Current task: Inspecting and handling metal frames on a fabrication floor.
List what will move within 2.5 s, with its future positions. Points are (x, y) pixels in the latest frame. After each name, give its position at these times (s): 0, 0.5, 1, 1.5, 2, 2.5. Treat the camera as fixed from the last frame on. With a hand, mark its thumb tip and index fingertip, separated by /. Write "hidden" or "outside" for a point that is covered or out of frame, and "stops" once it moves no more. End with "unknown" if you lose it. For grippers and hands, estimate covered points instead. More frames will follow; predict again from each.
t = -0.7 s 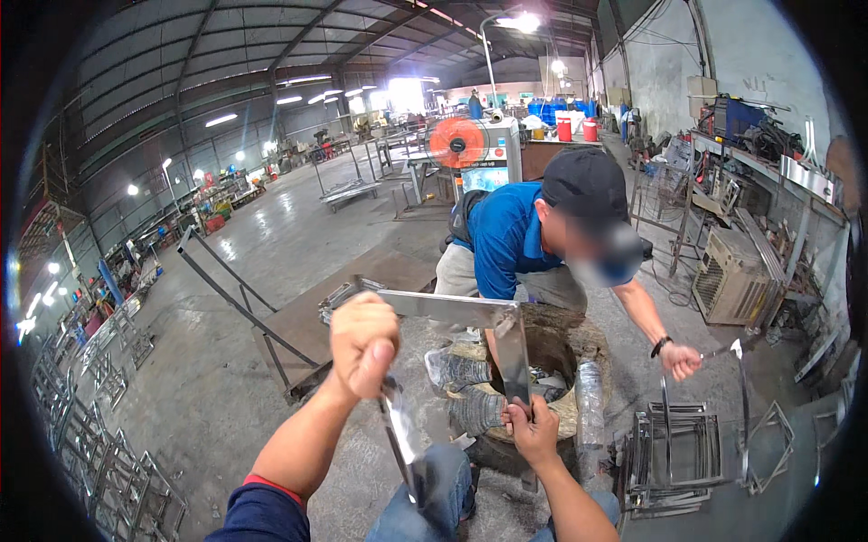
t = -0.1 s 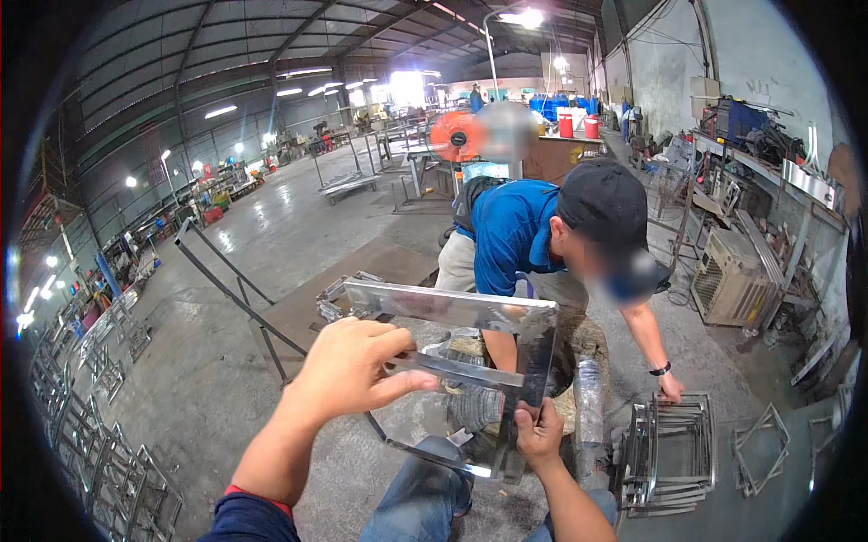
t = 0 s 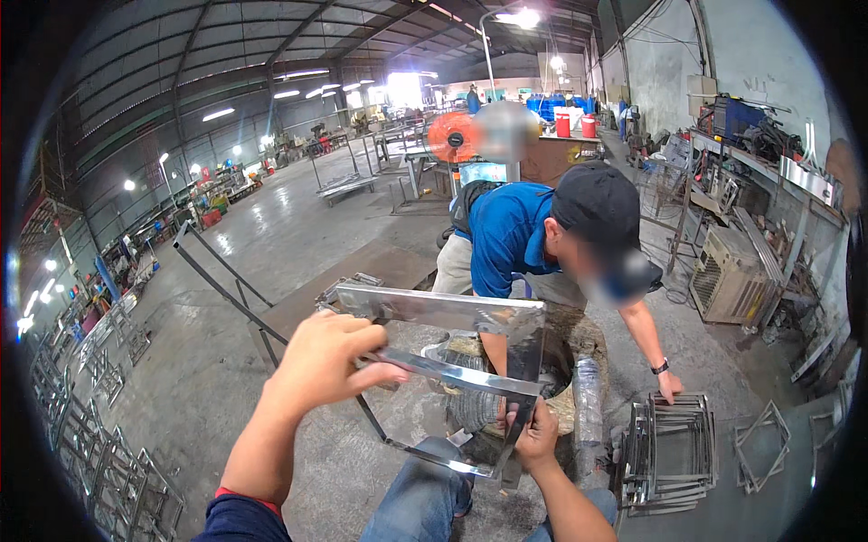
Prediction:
rectangular steel frame: (437, 406) (413, 399) (426, 386) (439, 379) (433, 375) (430, 377)
L-shaped steel try square: (519, 328) (543, 320) (541, 312) (539, 299) (526, 290) (527, 291)
left hand: (403, 380)/(372, 355) (334, 342)/(329, 322) (348, 319)/(349, 312) (358, 300)/(360, 302) (362, 291)/(365, 297) (351, 295)/(357, 303)
right hand: (511, 413)/(514, 408) (524, 408)/(525, 401) (521, 405)/(524, 397) (521, 397)/(529, 381) (511, 387)/(519, 371) (511, 392)/(519, 372)

